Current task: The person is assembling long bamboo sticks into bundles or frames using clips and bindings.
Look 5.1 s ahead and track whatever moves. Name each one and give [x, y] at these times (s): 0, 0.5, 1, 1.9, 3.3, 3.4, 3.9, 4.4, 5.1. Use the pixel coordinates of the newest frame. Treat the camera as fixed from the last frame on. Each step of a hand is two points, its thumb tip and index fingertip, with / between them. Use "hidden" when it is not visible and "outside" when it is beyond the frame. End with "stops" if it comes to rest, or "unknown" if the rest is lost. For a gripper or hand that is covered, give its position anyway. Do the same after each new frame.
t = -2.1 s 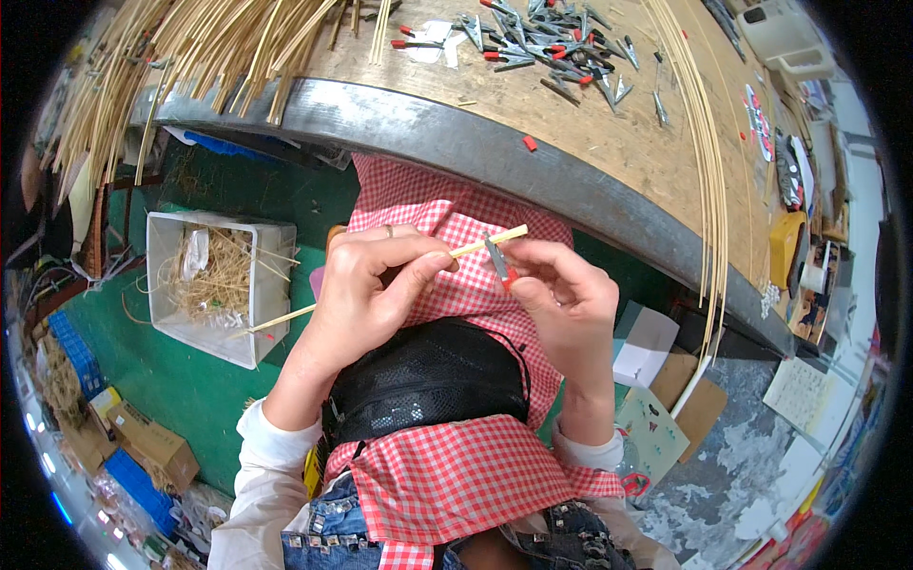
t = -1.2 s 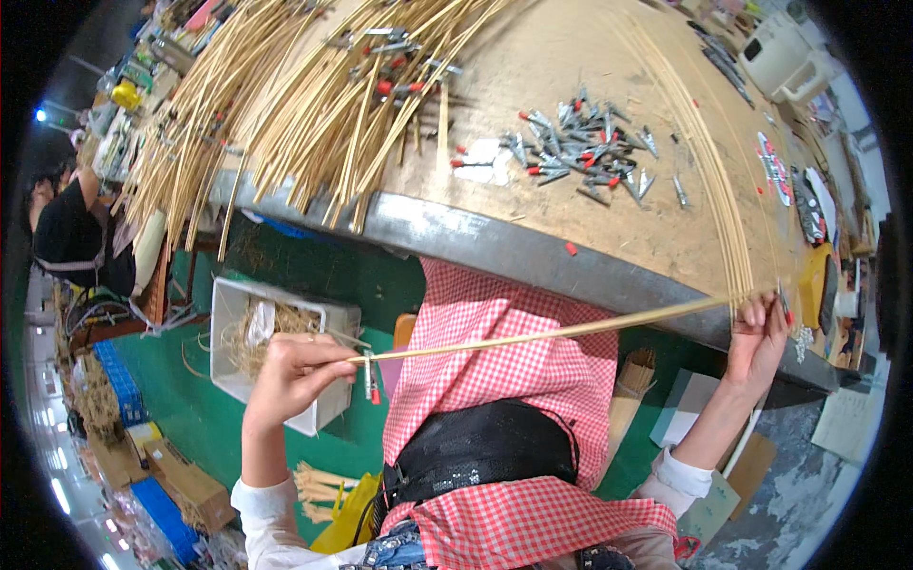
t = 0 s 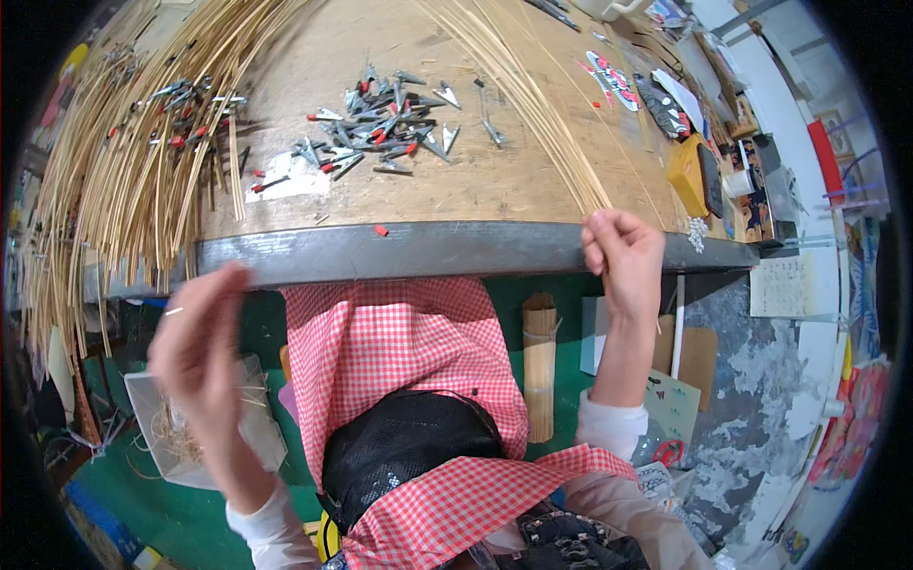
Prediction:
thin bundle of bamboo sticks: [545, 125] [323, 209] [321, 202] [335, 216] [670, 142] [713, 117] [620, 119] [329, 162] [482, 139]
dark metal spring clip: [392, 171] [392, 171] [392, 171] [392, 171] [392, 171] [392, 171] [392, 171] [392, 171] [473, 226]
left hand: [231, 299]/[234, 264] [366, 255]/[376, 240] [373, 257]/[382, 247] [385, 264]/[394, 255] [536, 221]/[542, 192] [525, 202]/[532, 179] [472, 236]/[469, 213] [277, 306]/[285, 299] [356, 311]/[366, 304]
right hand: [592, 214]/[584, 222] [456, 335]/[450, 338] [467, 331]/[458, 335] [476, 339]/[475, 345] [687, 153]/[672, 96] [672, 155]/[662, 100] [523, 163]/[529, 159] [411, 165]/[410, 152] [495, 228]/[485, 210]

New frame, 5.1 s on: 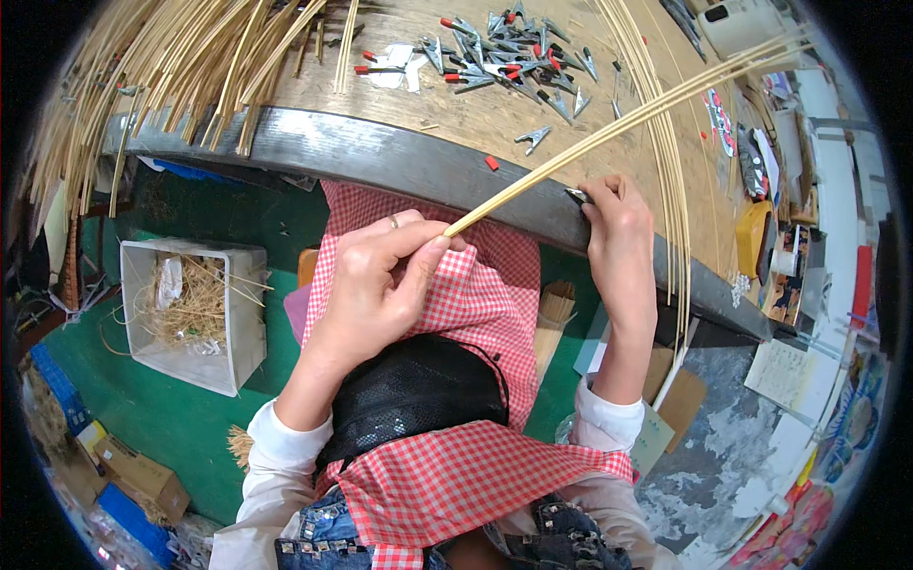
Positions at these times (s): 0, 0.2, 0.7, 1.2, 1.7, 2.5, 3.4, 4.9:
thin bundle of bamboo sticks: [628, 121] [645, 161] [653, 187] [622, 225] [614, 188] [426, 284] [362, 286] [380, 281]
dark metal spring clip: [578, 197] [542, 241] [509, 269] [447, 329] hidden hidden hidden hidden
silver metal spring clip: [535, 138] [535, 138] [535, 138] [535, 138] [535, 138] [535, 138] [551, 148] [487, 255]
left hand: [441, 239]/[452, 236] [466, 255]/[477, 252] [479, 273]/[486, 266] [413, 323]/[423, 329] [494, 238]/[499, 217] [396, 312]/[403, 283] [398, 273]/[400, 266] [423, 265]/[425, 255]
right hand: [594, 207]/[592, 186] [550, 253]/[541, 232] [516, 274]/[506, 257] [579, 247]/[568, 222] [369, 290]/[370, 259] [516, 244]/[509, 246] [549, 162]/[564, 151] [502, 270]/[499, 260]

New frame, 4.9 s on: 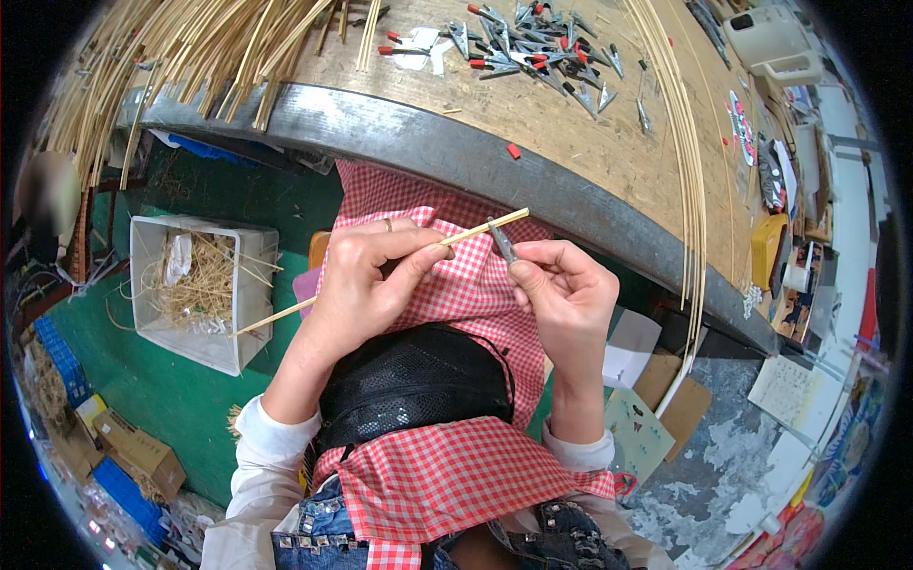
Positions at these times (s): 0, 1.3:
left hand: [437, 251]/[439, 241] [82, 93]/[96, 54]
right hand: [518, 261]/[515, 250] [721, 257]/[712, 238]

